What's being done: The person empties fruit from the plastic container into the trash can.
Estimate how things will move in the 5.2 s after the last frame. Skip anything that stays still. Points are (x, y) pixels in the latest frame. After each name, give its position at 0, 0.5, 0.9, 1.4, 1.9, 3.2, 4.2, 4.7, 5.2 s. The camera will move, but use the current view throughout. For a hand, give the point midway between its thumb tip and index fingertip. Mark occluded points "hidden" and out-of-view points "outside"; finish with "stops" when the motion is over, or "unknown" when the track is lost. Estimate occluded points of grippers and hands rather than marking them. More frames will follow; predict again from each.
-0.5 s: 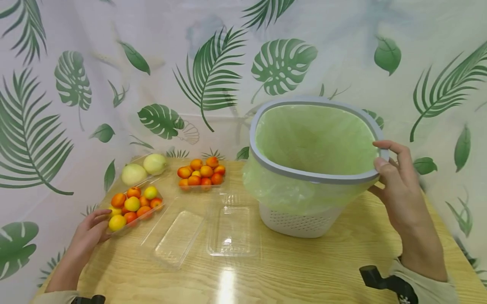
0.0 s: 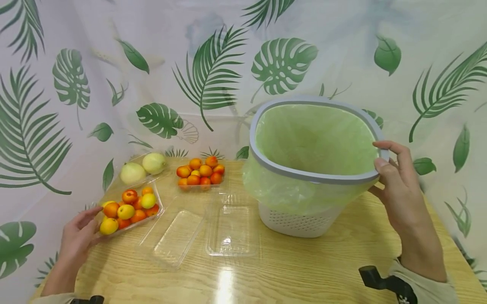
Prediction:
clear plastic fruit container: (131, 211) (128, 212) (128, 212) (122, 205) (131, 182) (165, 138) (204, 117) (219, 108) (240, 101)
pile of yellow and orange fruit: (129, 209) (127, 209) (128, 208) (122, 201) (131, 179) (166, 134) (205, 115) (221, 107) (240, 97)
left hand: (123, 208) (121, 208) (117, 211) (109, 206) (115, 187) (146, 147) (183, 130) (205, 123) (226, 111)

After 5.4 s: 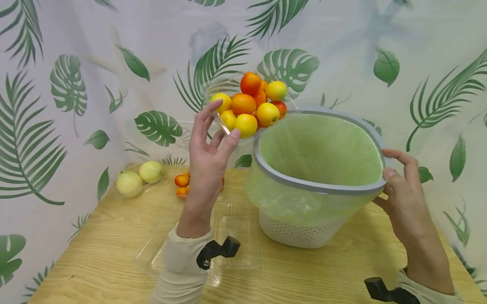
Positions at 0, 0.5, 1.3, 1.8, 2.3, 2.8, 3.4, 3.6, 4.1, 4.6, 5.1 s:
clear plastic fruit container: (250, 108) (264, 109) (274, 110) (279, 109) (280, 108) (283, 113) (282, 116) (283, 114) (244, 116) (218, 129) (160, 139)
pile of yellow and orange fruit: (250, 105) (267, 106) (275, 115) (280, 118) (291, 128) (288, 128) (309, 178) stops
left hand: (238, 120) (259, 123) (276, 133) (280, 136) (283, 139) (283, 140) (284, 140) (283, 140) (260, 138) (214, 153) (158, 156)

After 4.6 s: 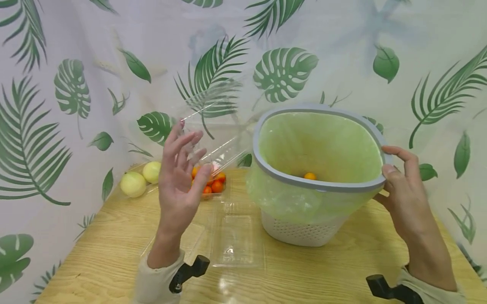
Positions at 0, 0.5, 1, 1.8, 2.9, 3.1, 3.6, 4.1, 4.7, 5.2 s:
clear plastic fruit container: (215, 128) (156, 138) (141, 140) (143, 161) (115, 233) (116, 237) (129, 231) stops
left hand: (213, 152) (159, 156) (145, 153) (139, 172) (110, 227) (107, 231) (102, 228) (149, 192) (179, 174) (191, 179)

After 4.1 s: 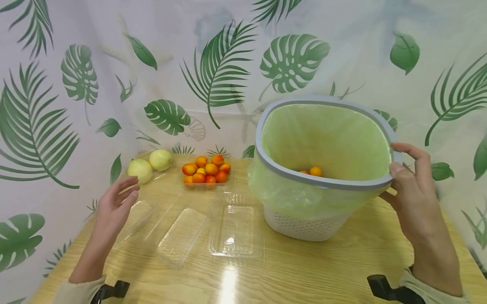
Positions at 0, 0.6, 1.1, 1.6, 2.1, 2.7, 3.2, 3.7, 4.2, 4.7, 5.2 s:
clear plastic fruit container: (206, 175) (206, 175) (206, 175) (209, 174) (209, 176) (203, 167) (198, 151) (188, 137) (190, 134) (203, 122) (228, 111)
pile of orange-red fruit: (206, 171) (206, 171) (206, 171) (210, 170) (210, 172) (204, 164) (199, 147) (189, 133) (191, 129) (205, 118) (227, 108)
left hand: (154, 181) (184, 163) (196, 170) (202, 172) (203, 172) (197, 162) (186, 147) (174, 138) (170, 137) (181, 130) (208, 127)

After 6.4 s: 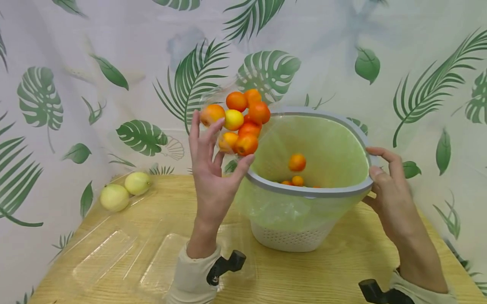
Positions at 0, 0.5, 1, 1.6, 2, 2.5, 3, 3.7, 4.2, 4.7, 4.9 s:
clear plastic fruit container: (234, 118) (243, 117) (249, 115) (252, 117) (256, 117) (215, 123) (191, 119) (188, 160) (197, 179) (209, 195) (214, 196)
pile of orange-red fruit: (238, 121) (247, 122) (255, 127) (259, 135) (294, 179) stops
left hand: (245, 140) (254, 145) (254, 146) (256, 151) (257, 151) (227, 144) (173, 137) (177, 156) (188, 166) (195, 166) (191, 162)

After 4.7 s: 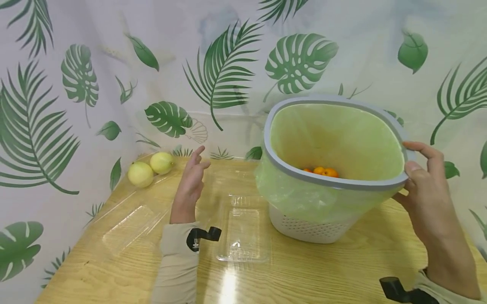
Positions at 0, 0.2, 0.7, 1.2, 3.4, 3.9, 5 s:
clear container with two pale pears: (151, 171) (151, 171) (151, 171) (151, 171) (151, 172) (149, 174) (145, 162)
left hand: (217, 153) (214, 148) (202, 147) (171, 146) (151, 176) (147, 174) (141, 160)

